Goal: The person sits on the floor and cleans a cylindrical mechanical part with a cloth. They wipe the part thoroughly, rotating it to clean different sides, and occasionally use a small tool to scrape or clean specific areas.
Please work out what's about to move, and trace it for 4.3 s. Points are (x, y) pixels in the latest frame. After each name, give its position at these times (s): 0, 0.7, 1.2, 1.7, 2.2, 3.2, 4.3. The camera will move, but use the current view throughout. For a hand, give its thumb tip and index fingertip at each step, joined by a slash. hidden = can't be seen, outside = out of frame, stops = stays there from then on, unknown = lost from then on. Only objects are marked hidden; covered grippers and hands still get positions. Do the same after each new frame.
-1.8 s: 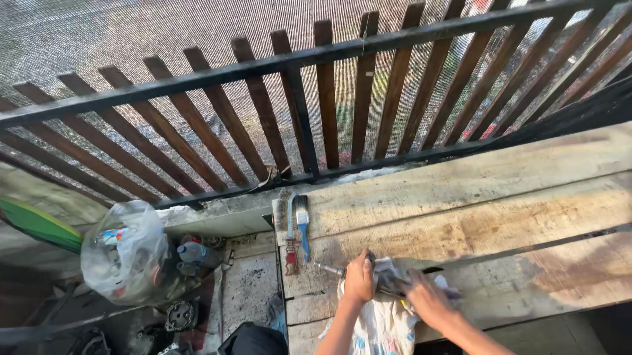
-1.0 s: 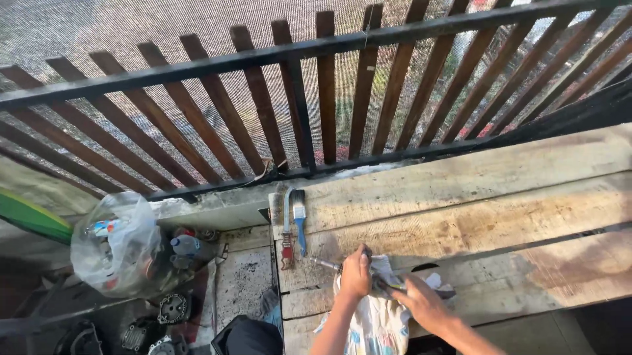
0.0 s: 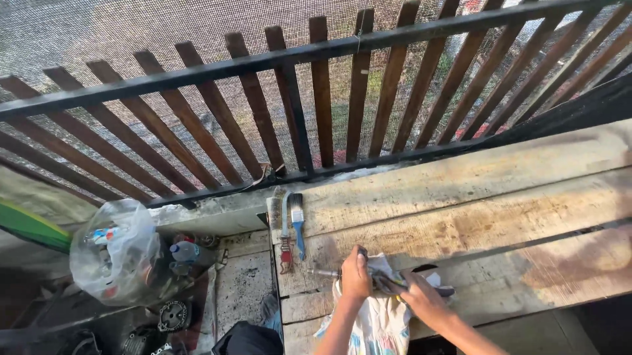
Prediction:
right hand: (404, 292)/(380, 281) (411, 285)/(395, 271) (388, 282)/(394, 287) (403, 303)/(386, 290) (399, 304)/(390, 295) (411, 285)/(395, 272) (415, 294)/(394, 275)

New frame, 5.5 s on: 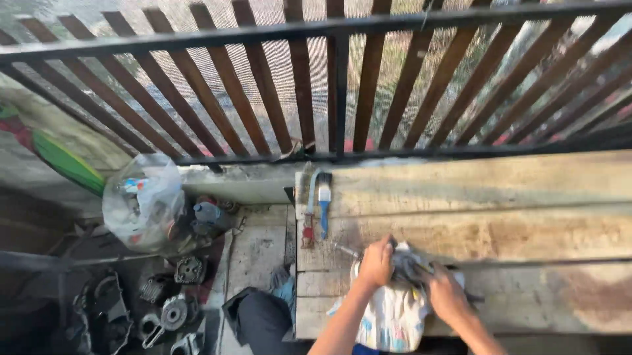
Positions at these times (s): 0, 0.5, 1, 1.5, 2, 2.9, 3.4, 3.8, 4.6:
metal crankshaft with connecting rod: (392, 265) (386, 264) (380, 252) stops
small white wiping rag: (433, 276) (434, 274) (428, 269) (421, 268) (422, 272) (422, 270) (427, 265) (427, 275) (423, 281)
slim scraping tool with reddish-brown handle: (446, 284) (450, 277) (435, 274) (429, 271) (428, 277) (431, 273) (442, 271) (438, 278) (435, 276)
left hand: (389, 247)/(391, 239) (383, 239)/(393, 244) (381, 227)/(389, 232) (386, 227)/(391, 224) (384, 231)/(389, 235) (381, 229)/(390, 230) (382, 230)/(390, 229) (383, 234)/(390, 245) (381, 233)/(386, 243)
right hand: (433, 283)/(414, 264) (426, 277)/(414, 275) (414, 279)/(402, 276) (411, 261)/(410, 257) (411, 278)/(400, 276) (408, 275)/(400, 256) (418, 271)/(412, 260) (425, 278)/(406, 259) (419, 284)/(413, 281)

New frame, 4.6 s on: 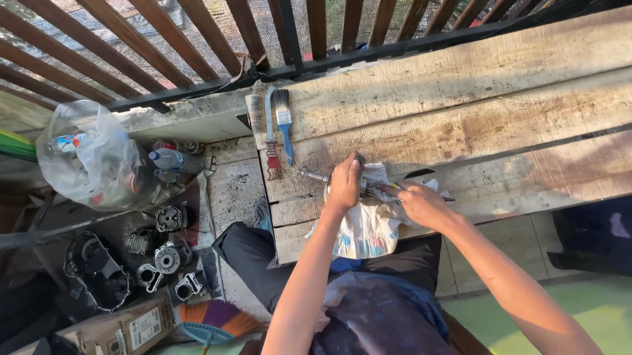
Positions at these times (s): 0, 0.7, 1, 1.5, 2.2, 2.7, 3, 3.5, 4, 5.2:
metal crankshaft with connecting rod: (357, 185) (356, 188) (357, 190) (358, 193) (355, 199) (358, 201) (358, 197) (359, 195) (359, 198) (359, 202)
small white wiping rag: (405, 200) (402, 206) (399, 207) (401, 213) stops
slim scraping tool with reddish-brown handle: (417, 194) (417, 196) (416, 197) (418, 207) (414, 211) (411, 213) (414, 210) (418, 207) (413, 210) (411, 214)
left hand: (356, 161)/(362, 170) (354, 166)/(363, 162) (354, 168)/(364, 172) (355, 173)/(365, 169) (352, 176)/(363, 182) (352, 178)/(361, 190) (352, 176)/(358, 189) (354, 176)/(362, 185) (355, 178)/(361, 191) (353, 179)/(361, 190)
right hand: (400, 204)/(394, 201) (404, 205)/(407, 208) (400, 203)/(383, 195) (412, 213)/(412, 213) (394, 221)/(392, 218) (395, 220)/(380, 210) (396, 219)/(382, 211) (408, 208)/(381, 188) (397, 213)/(377, 195) (396, 216)/(376, 201)

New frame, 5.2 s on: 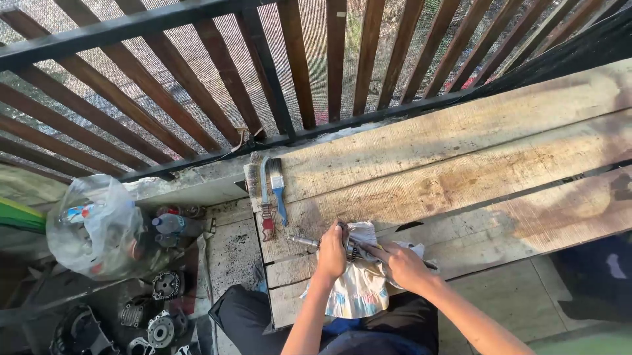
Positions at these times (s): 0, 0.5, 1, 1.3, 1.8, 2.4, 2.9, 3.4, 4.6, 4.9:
metal crankshaft with connecting rod: (346, 249) (345, 252) (341, 255) (340, 261) (335, 251) (329, 250) (329, 251) (328, 252) (332, 248) (334, 246)
small white wiping rag: (391, 261) (395, 264) (396, 264) (396, 270) (383, 239) (363, 235) (357, 227) (355, 228) (364, 218) (363, 223)
slim scraping tool with reddish-brown handle: (398, 257) (401, 261) (400, 265) (400, 271) (395, 228) (379, 215) (359, 200) (363, 204) (380, 202) (389, 209)
left hand: (338, 227)/(346, 238) (334, 233)/(338, 227) (334, 251)/(334, 238) (334, 274)/(338, 261) (325, 281)/(332, 278) (327, 275)/(325, 275) (326, 277)/(323, 278) (328, 276)/(324, 277) (348, 214)/(344, 211) (350, 204)/(348, 207)
right hand: (384, 261)/(364, 247) (387, 268)/(365, 245) (382, 272)/(363, 253) (390, 276)/(362, 259) (375, 232)/(356, 231) (359, 231)/(345, 237) (350, 223)/(341, 228) (354, 230)/(342, 239) (366, 226)/(364, 229) (365, 228)/(361, 229)

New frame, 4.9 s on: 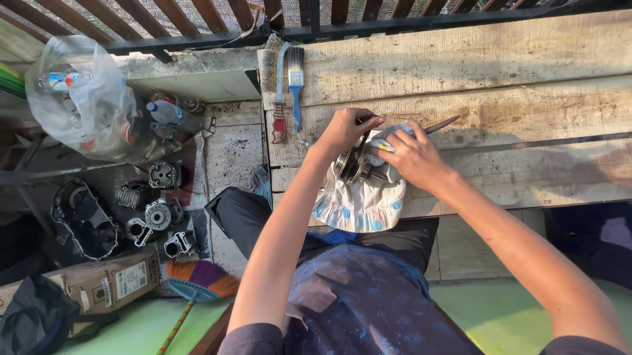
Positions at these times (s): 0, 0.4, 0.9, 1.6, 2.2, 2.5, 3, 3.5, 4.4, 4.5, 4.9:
small white wiping rag: (387, 146) (392, 143) (390, 139) (376, 138) (374, 139) (382, 130) (382, 128) (399, 148) (387, 161) (386, 155) (399, 149)
slim scraping tool with reddish-brown handle: (420, 134) (371, 132) (394, 116) (404, 102) (392, 109) (411, 101) (406, 97) (428, 162) (416, 151) (428, 155) (407, 124)
left hand: (380, 121)/(375, 124) (370, 127)/(371, 127) (376, 118)/(373, 124) (361, 123)/(362, 122) (363, 133)/(365, 128) (358, 132)/(364, 125) (359, 130)/(365, 124) (367, 125)/(368, 110) (347, 191)/(339, 179) (348, 189)/(339, 178) (348, 191)/(335, 171)
right hand: (388, 151)/(383, 152) (363, 155)/(362, 149) (378, 145)/(379, 146) (373, 133)/(368, 138) (369, 140)/(363, 146) (383, 126)/(375, 129) (384, 125)/(375, 128) (398, 159)/(388, 143) (394, 155)/(380, 148) (390, 146)/(375, 138) (367, 144)/(375, 144)

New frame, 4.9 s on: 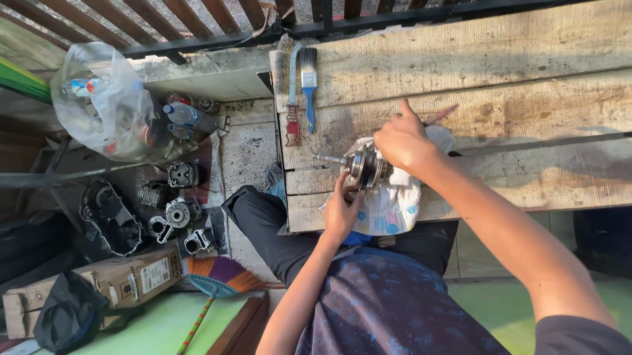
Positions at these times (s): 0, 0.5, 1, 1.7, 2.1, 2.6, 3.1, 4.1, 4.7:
small white wiping rag: (417, 152) (418, 143) (415, 145) (411, 151) (461, 166) (420, 180) (419, 172) (393, 179) (390, 176)
slim scraping tool with reddish-brown handle: (425, 125) (408, 128) (411, 136) (462, 146) (496, 164) (441, 189) (433, 187) (400, 192) (403, 190)
left hand: (363, 194)/(349, 173) (361, 194)/(349, 174) (363, 196)/(350, 175) (363, 196)/(350, 174) (367, 204)/(347, 184) (382, 169)/(378, 152) (370, 122)/(376, 134) (360, 121)/(365, 128) (344, 121)/(366, 120)
right hand: (383, 147)/(391, 146) (382, 145)/(385, 145) (378, 151)/(382, 152) (433, 151)/(420, 131) (483, 160)/(480, 141) (424, 182)/(417, 166) (414, 181)/(404, 165) (384, 182)/(378, 159) (380, 166)/(376, 152)

